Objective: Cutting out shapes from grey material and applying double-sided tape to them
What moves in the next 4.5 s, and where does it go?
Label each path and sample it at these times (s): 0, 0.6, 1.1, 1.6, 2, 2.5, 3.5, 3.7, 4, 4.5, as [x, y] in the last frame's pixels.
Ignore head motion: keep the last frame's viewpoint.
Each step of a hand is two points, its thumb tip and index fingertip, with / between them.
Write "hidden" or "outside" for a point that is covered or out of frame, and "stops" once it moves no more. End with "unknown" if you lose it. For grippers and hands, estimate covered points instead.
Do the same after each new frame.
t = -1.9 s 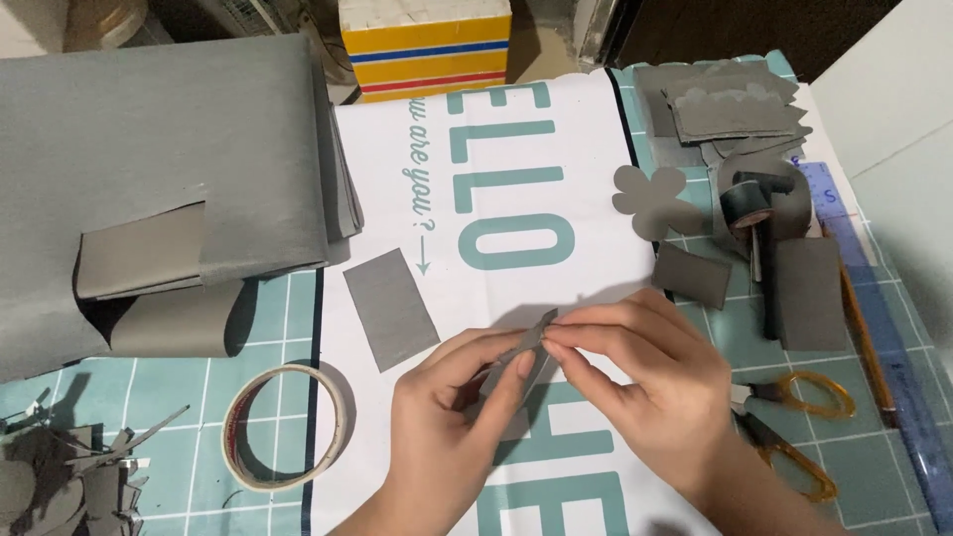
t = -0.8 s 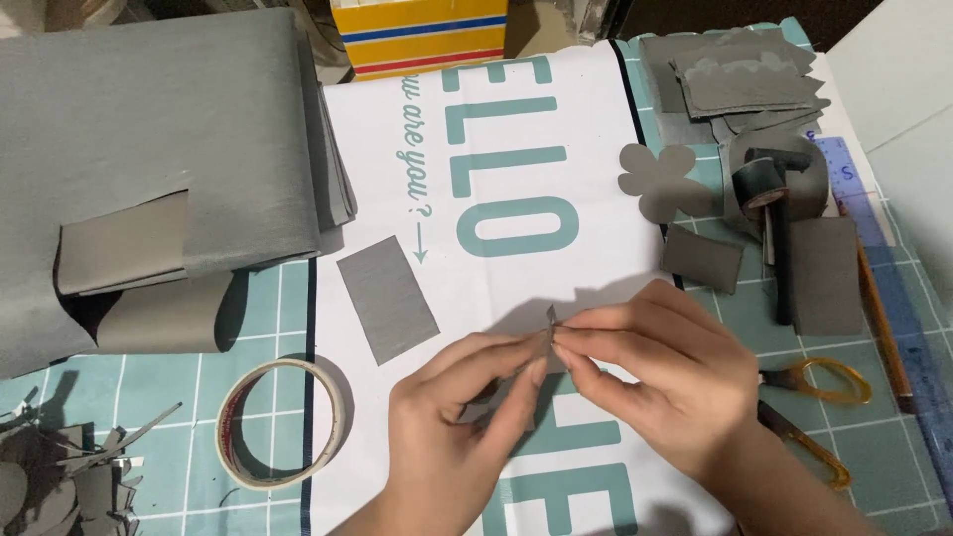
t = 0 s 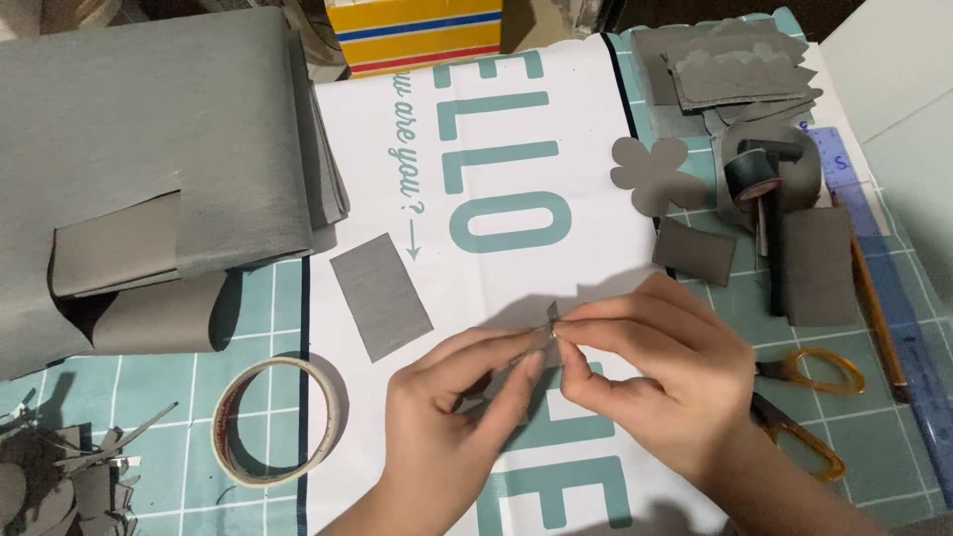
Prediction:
grey scalloped paper cutout: [542, 339] [544, 339] [528, 351] [514, 360] [514, 360] [511, 356] [561, 312] [593, 302] [530, 260] [533, 247]
short white tape backing strip: [552, 331] [559, 328] [641, 270] [554, 357] [494, 363] [58, 492] [151, 463] stops
short white tape backing strip: hidden hidden [523, 410] [514, 405] [507, 400] [507, 400] [554, 365] [578, 359] [557, 297] hidden
long white tape backing strip: hidden hidden [548, 371] [544, 386] [544, 386] [544, 386] [584, 347] [625, 332] [567, 256] hidden
left hand: [534, 363]/[546, 345] [537, 365]/[550, 346] [523, 343]/[511, 269] [549, 366]/[538, 364] [475, 388]/[482, 375] [73, 449]/[63, 433] [536, 355]/[531, 300] [553, 337]/[524, 384] [512, 298]/[511, 355] [538, 327]/[540, 306]
right hand: [558, 325]/[565, 337] [557, 324]/[569, 331] [651, 270]/[646, 273] [563, 349]/[572, 347] [539, 377]/[533, 337] [536, 334]/[535, 300] [576, 304]/[595, 265] [605, 285]/[630, 223] [557, 323]/[569, 318] [570, 311]/[571, 303]

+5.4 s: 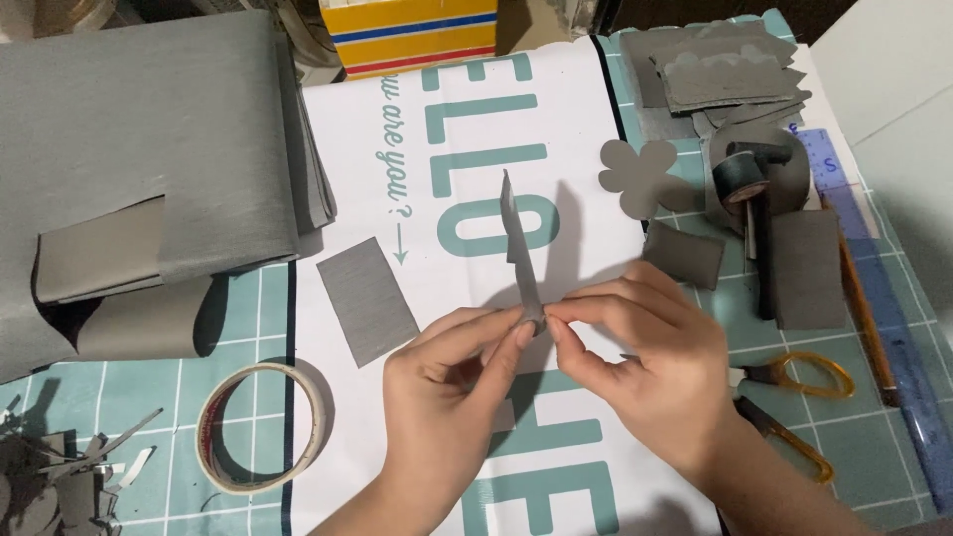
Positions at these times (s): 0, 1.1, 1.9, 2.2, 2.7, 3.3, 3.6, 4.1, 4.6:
grey scalloped paper cutout: [520, 253] [519, 277] [519, 277] [519, 277] [517, 284] [513, 285] [509, 289] [516, 281] [547, 273]
short white tape backing strip: hidden [529, 332] [36, 511] [65, 499] [127, 474] stops
long white tape backing strip: hidden [547, 279] [547, 279] [547, 279] [543, 288] [537, 290] [537, 292] [536, 294] [575, 289]
left hand: [523, 336]/[532, 323] [536, 342]/[539, 336] [64, 482]/[83, 465] [60, 459]/[42, 443] [517, 314]/[457, 281] [508, 324]/[476, 263] [519, 329]/[461, 236] [496, 285]/[518, 286] [465, 249]/[490, 214]
right hand: [550, 313]/[556, 311] [554, 329]/[555, 325] [567, 313]/[563, 298] [573, 313]/[560, 290] [560, 341]/[550, 290] [549, 364]/[540, 300] [545, 365]/[540, 302] [542, 367]/[539, 305] [581, 289]/[576, 318]

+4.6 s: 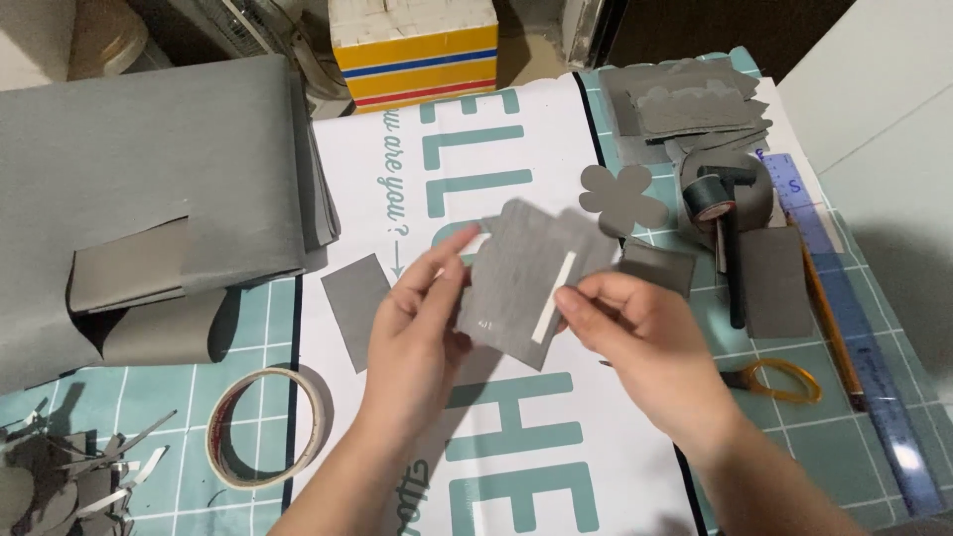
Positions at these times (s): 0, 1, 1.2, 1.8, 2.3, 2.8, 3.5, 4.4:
grey scalloped paper cutout: [529, 283] [517, 256] [520, 253] [531, 251] [531, 250] [534, 260] [531, 264] [541, 247]
left hand: [454, 261]/[477, 231] [520, 312]/[530, 306] [519, 316]/[525, 308] [531, 327]/[540, 314] [527, 321]/[536, 313] [529, 324]/[539, 318] [526, 316]/[530, 323] [492, 289]/[478, 314]
right hand: [560, 297]/[558, 324] [547, 308]/[546, 294] [547, 309]/[549, 299] [556, 310]/[562, 313] [551, 318]/[555, 307] [554, 316]/[558, 311] [567, 312]/[566, 311] [611, 272]/[602, 303]

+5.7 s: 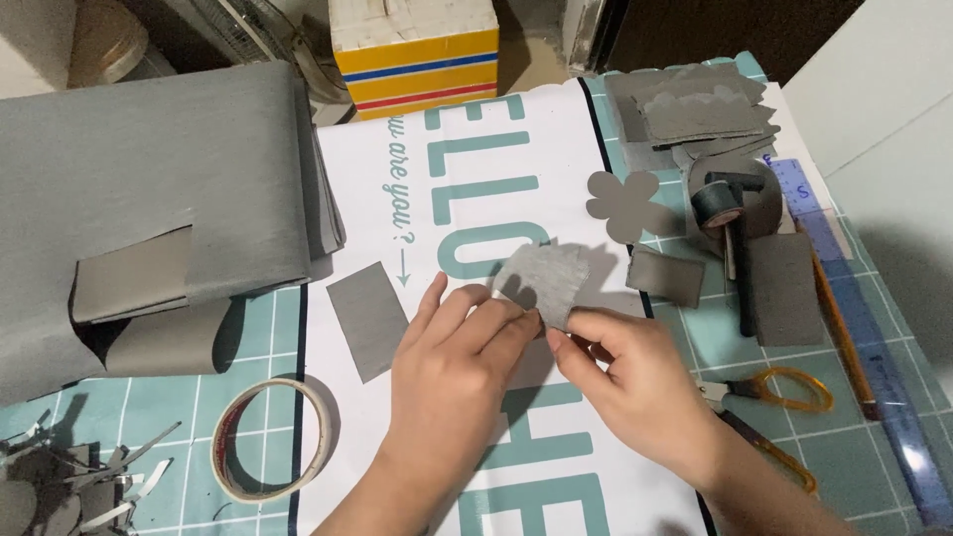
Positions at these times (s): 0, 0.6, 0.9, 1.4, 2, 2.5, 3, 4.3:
left hand: [503, 324]/[529, 319] [521, 319]/[520, 323] [527, 324]/[519, 321] [525, 325]/[525, 316] [524, 318]/[523, 318] [521, 317]/[523, 320] [522, 319]/[520, 320] [538, 322]/[534, 329]

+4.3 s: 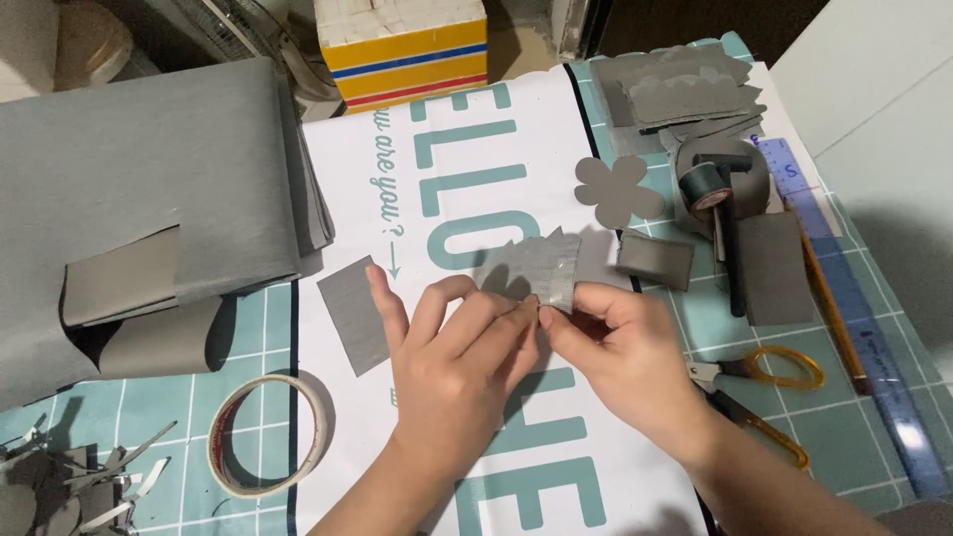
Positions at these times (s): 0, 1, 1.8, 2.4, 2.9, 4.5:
grey scalloped paper cutout: [536, 272] [542, 262] [539, 264] [545, 264] [544, 265] [500, 332]
left hand: [530, 305]/[525, 312] [524, 309]/[524, 307] [533, 299]/[528, 308] [540, 298]/[536, 301] [525, 304]/[520, 302] outside
right hand: [546, 313]/[595, 344] [553, 307]/[573, 340] [550, 309]/[596, 343] [555, 309]/[589, 340] [551, 309]/[536, 308] [551, 337]/[572, 366]

